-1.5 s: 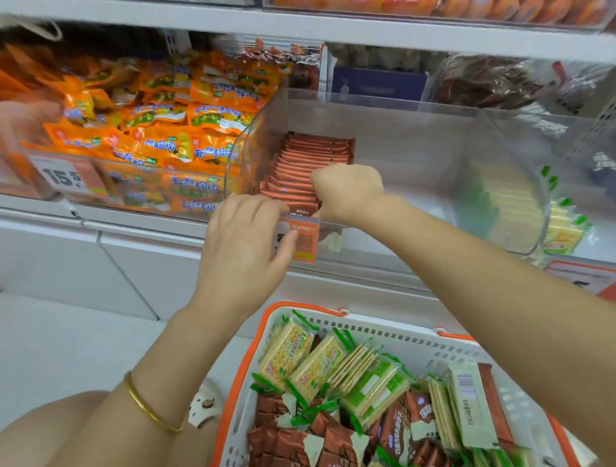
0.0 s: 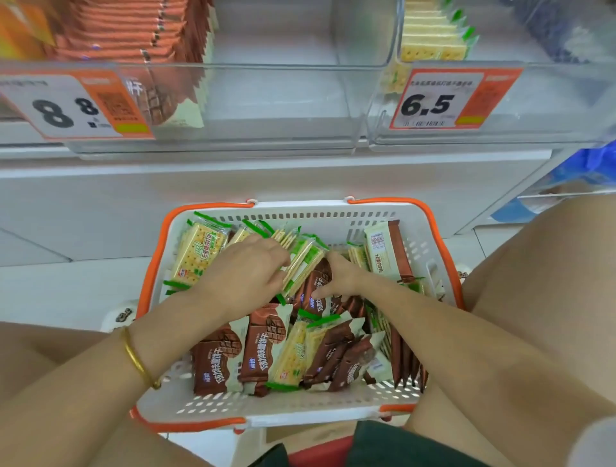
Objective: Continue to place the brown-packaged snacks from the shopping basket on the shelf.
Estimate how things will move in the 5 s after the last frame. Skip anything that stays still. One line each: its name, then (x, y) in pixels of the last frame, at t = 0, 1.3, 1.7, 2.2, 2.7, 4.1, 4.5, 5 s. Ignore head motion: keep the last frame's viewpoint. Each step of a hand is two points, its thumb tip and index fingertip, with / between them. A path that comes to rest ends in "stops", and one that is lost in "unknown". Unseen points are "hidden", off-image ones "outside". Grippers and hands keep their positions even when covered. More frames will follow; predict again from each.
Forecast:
brown chocolate wafer packet: (316, 287) (253, 224) outside (130, 96) (119, 96) (119, 96) hidden hidden
brown chocolate wafer packet: hidden hidden hidden hidden hidden outside (136, 101) (131, 99)
yellow-green cracker packet: (303, 267) (288, 269) stops
left hand: (285, 264)/(292, 258) (248, 224)/(247, 213) (7, 7)/outside (91, 110)/(67, 69) (145, 207)/(147, 199) outside (39, 34)/(69, 67) (39, 44)/(71, 73)
right hand: (310, 294)/(319, 255) (282, 191)/(283, 186) outside (134, 61)/(134, 50) (153, 179)/(148, 166) outside (150, 92)/(149, 70) (134, 61)/(137, 60)

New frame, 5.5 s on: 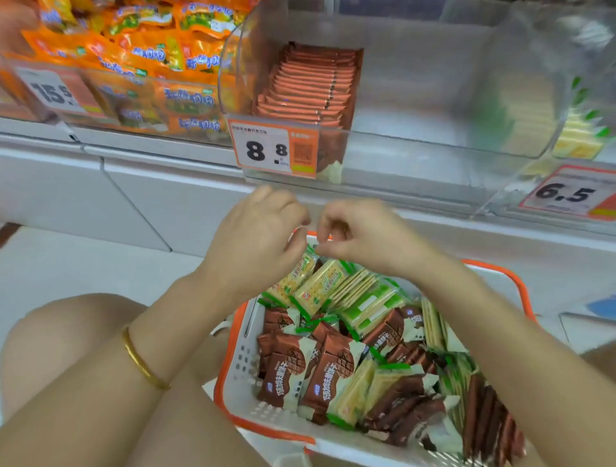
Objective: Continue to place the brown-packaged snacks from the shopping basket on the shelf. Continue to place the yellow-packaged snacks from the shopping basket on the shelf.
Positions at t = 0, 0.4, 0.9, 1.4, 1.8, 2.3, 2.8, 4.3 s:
brown chocolate wafer packet: (332, 373) (327, 382) (371, 192) (323, 126) (323, 152) (321, 150) (311, 150) (311, 150)
yellow-green cracker packet: (372, 308) (372, 308) (372, 308) (372, 308) (372, 308) (372, 308) (372, 308) (435, 296)
left hand: (300, 225)/(299, 224) (320, 258)/(323, 252) (334, 189)/(327, 148) (304, 150)/(288, 99) (317, 147)/(290, 122) (309, 121)/(281, 133) (431, 272)/(418, 271) (428, 308)/(418, 264)
right hand: (315, 251)/(321, 242) (332, 355)/(336, 330) (384, 183)/(403, 151) (317, 118)/(330, 97) (341, 142)/(361, 130) (334, 135)/(343, 126) (498, 257)/(489, 253) (448, 293)/(458, 278)

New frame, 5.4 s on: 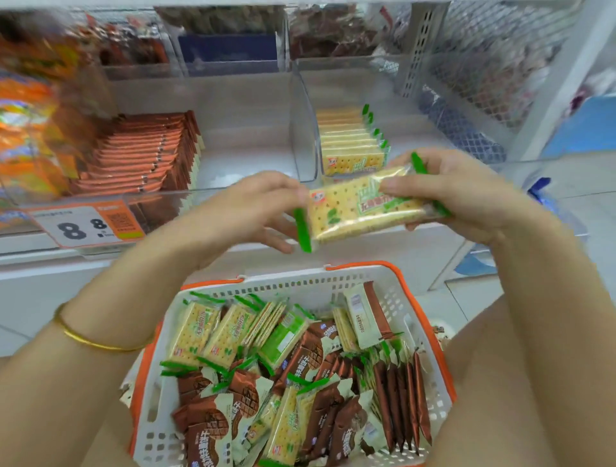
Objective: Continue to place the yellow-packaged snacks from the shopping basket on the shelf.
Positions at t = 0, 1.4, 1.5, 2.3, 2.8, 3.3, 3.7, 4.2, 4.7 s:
yellow-green cracker packet: (368, 204) (358, 182) (358, 182) (358, 182) (358, 182) (358, 182) hidden hidden hidden
yellow-green cracker packet: (231, 334) (233, 347) (229, 349) (265, 320) (299, 287) (385, 116) (354, 177) (355, 184) (360, 183)
left hand: (307, 190)/(313, 191) (266, 275)/(272, 274) (255, 297)/(258, 295) (254, 302)/(246, 298) (268, 262)/(266, 265) (318, 190)/(313, 153) (327, 199)/(326, 154) (327, 200)/(326, 158) (274, 235)/(284, 227)
right hand: (386, 176)/(391, 171) (342, 165)/(359, 141) (305, 244)/(315, 225) (309, 306)/(312, 292) (311, 285)/(311, 279) (401, 112)/(401, 108) (381, 173)/(378, 172) (369, 165)/(368, 153) (335, 144)/(363, 122)

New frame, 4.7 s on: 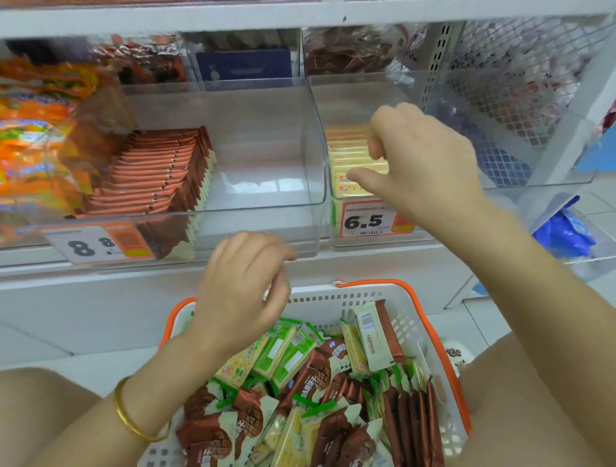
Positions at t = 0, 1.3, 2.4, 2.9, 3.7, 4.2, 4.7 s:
yellow-green cracker packet: (243, 361) (312, 291) (379, 217) (379, 217) (379, 217) (379, 217) hidden
yellow-green cracker packet: (203, 368) (203, 368) (203, 368) (207, 344) (300, 299) (390, 170) (379, 200)
left hand: (280, 260)/(291, 251) (312, 292)/(309, 266) (280, 246)/(296, 228) (199, 341)/(185, 323) (319, 301)/(320, 277) (374, 164)/(388, 152) (372, 203)/(374, 199)
right hand: (346, 167)/(376, 145) (319, 286)/(310, 255) (386, 167)/(401, 158) (291, 337)/(292, 331) (328, 282)/(319, 245) (409, 173)/(417, 163) (405, 202)/(416, 204)

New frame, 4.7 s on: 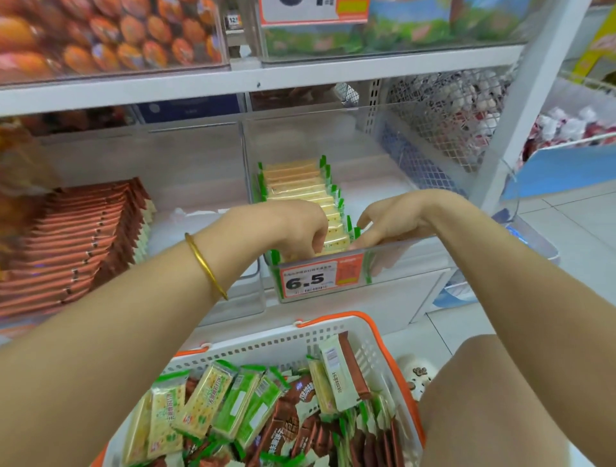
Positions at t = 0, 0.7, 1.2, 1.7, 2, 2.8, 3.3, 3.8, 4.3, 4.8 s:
yellow-green cracker packet: (321, 386) (321, 386) (321, 386) (321, 386) (324, 391) (301, 370) (327, 212) (319, 239) (324, 247) (322, 250)
left hand: (315, 257)/(315, 253) (307, 246)/(300, 245) (306, 250)/(293, 254) (218, 395)/(217, 405) (235, 392)/(232, 398) (277, 369)/(280, 351) (305, 217)/(303, 189) (283, 214)/(298, 224) (305, 236)/(300, 255) (311, 236)/(301, 256)
right hand: (345, 255)/(359, 251) (337, 257)/(352, 247) (340, 229)/(348, 211) (311, 370)/(303, 368) (327, 383)/(304, 366) (306, 365)/(318, 355) (353, 209)/(346, 194) (336, 244)/(330, 232) (324, 228)/(351, 218) (323, 244)/(343, 246)

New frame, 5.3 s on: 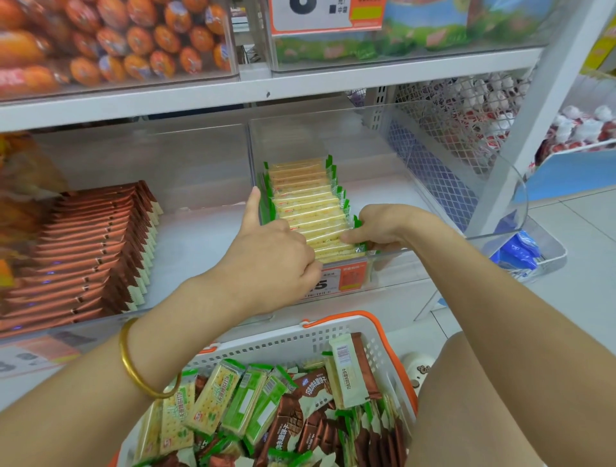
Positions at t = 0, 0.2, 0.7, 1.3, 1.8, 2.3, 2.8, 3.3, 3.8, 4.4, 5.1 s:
yellow-green cracker packet: (268, 406) (268, 406) (268, 406) (268, 406) (268, 406) (268, 406) (263, 411) (288, 378) (312, 365) (386, 166) (357, 165)
left hand: (317, 253)/(288, 275) (318, 254)/(282, 277) (351, 262)/(325, 267) (363, 264)/(327, 267) (342, 278)/(326, 263) (283, 382)/(292, 378) (240, 398)/(237, 400) (279, 409)/(279, 370) (302, 409)/(312, 369) (328, 231)/(313, 229) (353, 224)/(341, 227)
right hand: (336, 235)/(358, 239) (338, 237)/(362, 238) (339, 223)/(357, 230) (337, 209)/(350, 222) (340, 216)/(348, 222) (351, 353)/(335, 353) (272, 376)/(272, 359) (293, 360)/(292, 358) (336, 360)/(328, 342) (400, 163)/(409, 154) (372, 161)/(395, 150)

